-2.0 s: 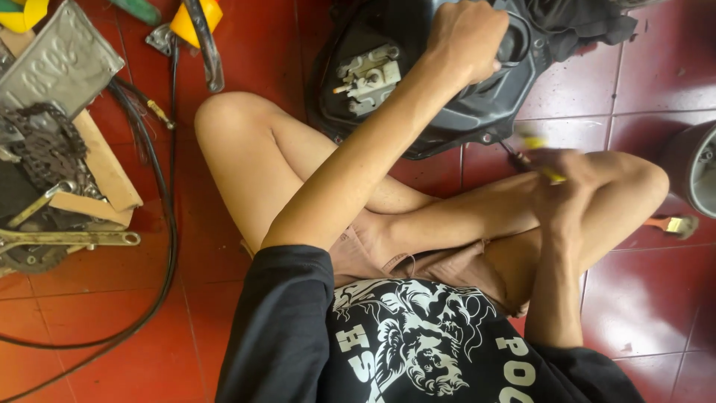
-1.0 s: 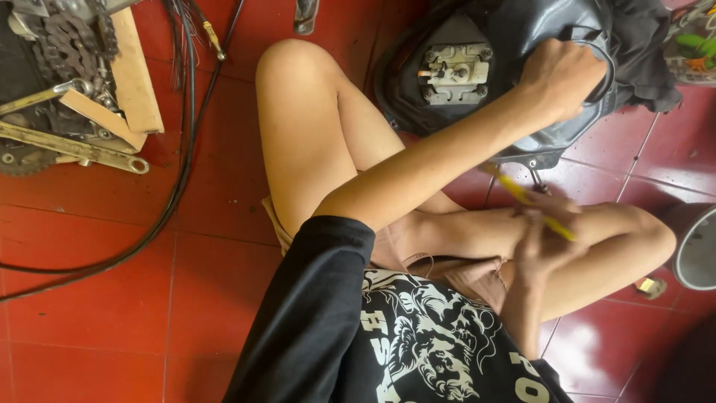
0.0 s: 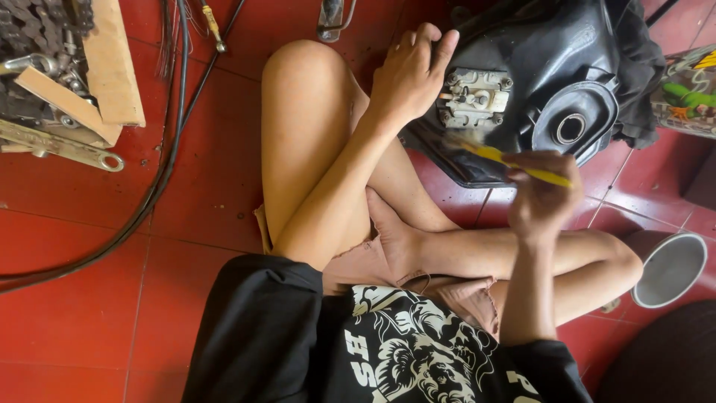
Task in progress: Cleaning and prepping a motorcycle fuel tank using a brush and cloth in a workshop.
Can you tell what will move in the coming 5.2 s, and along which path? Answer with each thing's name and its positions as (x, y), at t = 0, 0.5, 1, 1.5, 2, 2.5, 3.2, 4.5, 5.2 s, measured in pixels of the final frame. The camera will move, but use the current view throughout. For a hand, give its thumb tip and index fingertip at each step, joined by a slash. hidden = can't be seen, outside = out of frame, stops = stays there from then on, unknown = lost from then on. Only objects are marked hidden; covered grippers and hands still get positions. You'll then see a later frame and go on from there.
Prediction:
black motorcycle fuel tank: (520, 92) (505, 96) (505, 95) (521, 92) (534, 90) (567, 132) (595, 153) (592, 141) (570, 110)
yellow-handled paintbrush: (503, 159) (488, 142) (578, 113) (649, 208) (561, 205) (587, 206) (576, 199) (623, 203) (646, 177)
left hand: (450, 40)/(434, 44) (417, 29)/(429, 22) (438, 49)/(429, 36) (453, 112)/(430, 43) (426, 140)/(446, 45) (439, 147)/(445, 75) (479, 133)/(437, 101) (419, 36)/(410, 44) (440, 22)/(417, 77)
right hand: (526, 169)/(536, 166) (507, 140)/(518, 137) (598, 117)/(611, 116) (694, 201)/(705, 191) (571, 181)/(572, 164) (598, 174)/(591, 161) (609, 162)/(592, 164) (632, 182)/(623, 175) (664, 135)/(634, 156)

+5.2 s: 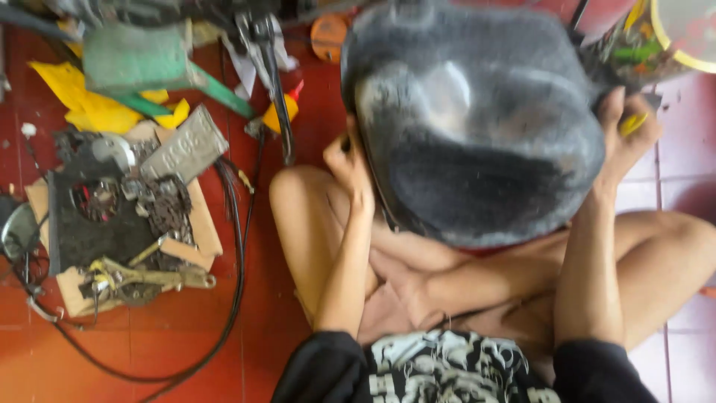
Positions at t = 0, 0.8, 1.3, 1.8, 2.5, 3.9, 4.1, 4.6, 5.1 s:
black motorcycle fuel tank: (470, 123) (393, 124) (432, 154) (443, 147) (446, 145) (467, 134) stops
yellow-handled paintbrush: (630, 127) (535, 43) (561, 126) (556, 123) (557, 118) (532, 116) (660, 84) (560, 143) (637, 141)
left hand: (351, 116)/(362, 150) (352, 102)/(369, 126) (364, 98)/(377, 113) (355, 123)/(375, 156) (348, 135)/(369, 163) (421, 135)/(384, 96) (416, 134)/(385, 101) (414, 130)/(385, 96) (414, 131)/(380, 98)
right hand: (617, 86)/(606, 114) (529, 42)/(531, 45) (562, 110)/(564, 137) (540, 114)/(541, 138) (541, 107)/(541, 125) (555, 106)/(568, 102) (678, 76)/(679, 78) (581, 136)/(594, 132) (677, 137)/(683, 136)

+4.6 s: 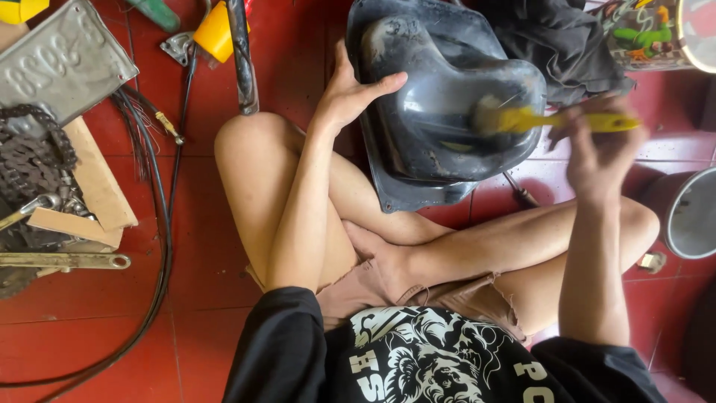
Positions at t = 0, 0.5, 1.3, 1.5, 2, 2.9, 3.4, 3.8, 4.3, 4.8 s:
black motorcycle fuel tank: (442, 98) (442, 102) (440, 94) (446, 83) (446, 83) (446, 83) (446, 83) (436, 73) (439, 81) (438, 82)
yellow-handled paintbrush: (554, 120) (613, 128) (571, 118) stops
screwdriver with clear handle and red shaft: (521, 193) (521, 193) (521, 193) (521, 193) (521, 193) (434, 21) (389, 15) (372, 7) (373, 15) (374, 21)
left hand: (400, 80)/(365, 31) (398, 82)/(358, 34) (374, 55)/(354, 29) (331, 34)/(329, 30) (319, 29)/(329, 31) (355, 34)/(366, 34) (322, 27)/(345, 37) (328, 28)/(354, 30) (343, 36)/(361, 27) (336, 41)/(350, 32)
right hand: (577, 114)/(591, 111) (650, 128)/(652, 128) (487, 164)/(506, 173) (494, 162)/(502, 171) (562, 179)/(573, 151) (457, 10)/outside (414, 32)/(426, 21) (408, 21)/(434, 3) (406, 31)/(434, 16) (407, 33)/(437, 22)

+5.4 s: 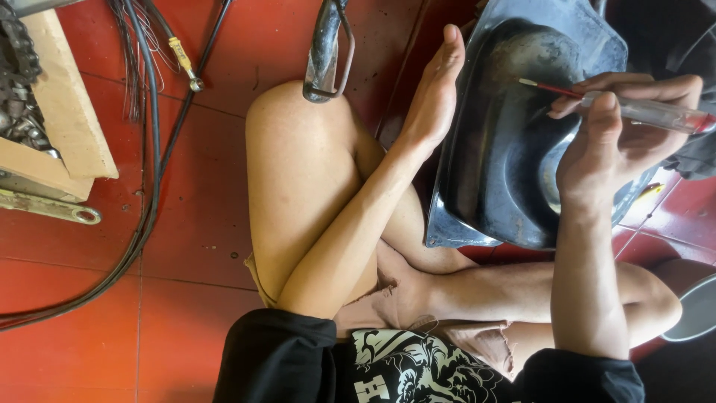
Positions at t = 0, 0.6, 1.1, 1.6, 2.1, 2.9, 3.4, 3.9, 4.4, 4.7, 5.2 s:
black motorcycle fuel tank: (535, 123) (542, 123) (548, 141) (542, 139) (539, 146) (527, 157) (527, 156) (531, 153) (533, 149) (530, 146) (532, 140)
screwdriver with clear handle and red shaft: (621, 105) (626, 91) (674, 49) (564, 65) (560, 103) (524, 115) (523, 113) (525, 112) (526, 107) (518, 104) (514, 107)
left hand: (453, 46)/(463, 26) (456, 41)/(470, 22) (435, 87)/(449, 65) (408, 75)/(423, 53) (424, 67)/(453, 65) (425, 75)/(440, 52) (429, 74)/(441, 53) (435, 73)/(445, 48) (435, 71)/(445, 44) (432, 70)/(442, 42) (430, 68)/(452, 58)
right hand: (604, 100)/(627, 90) (620, 90)/(655, 76) outside/(692, 34) (577, 62)/(597, 8) (600, 89)/(578, 61) (555, 92)/(533, 92) (551, 86)/(530, 90) (558, 84)/(531, 92) (562, 80)/(528, 89) (550, 76)/(521, 92) (549, 78)/(518, 95)

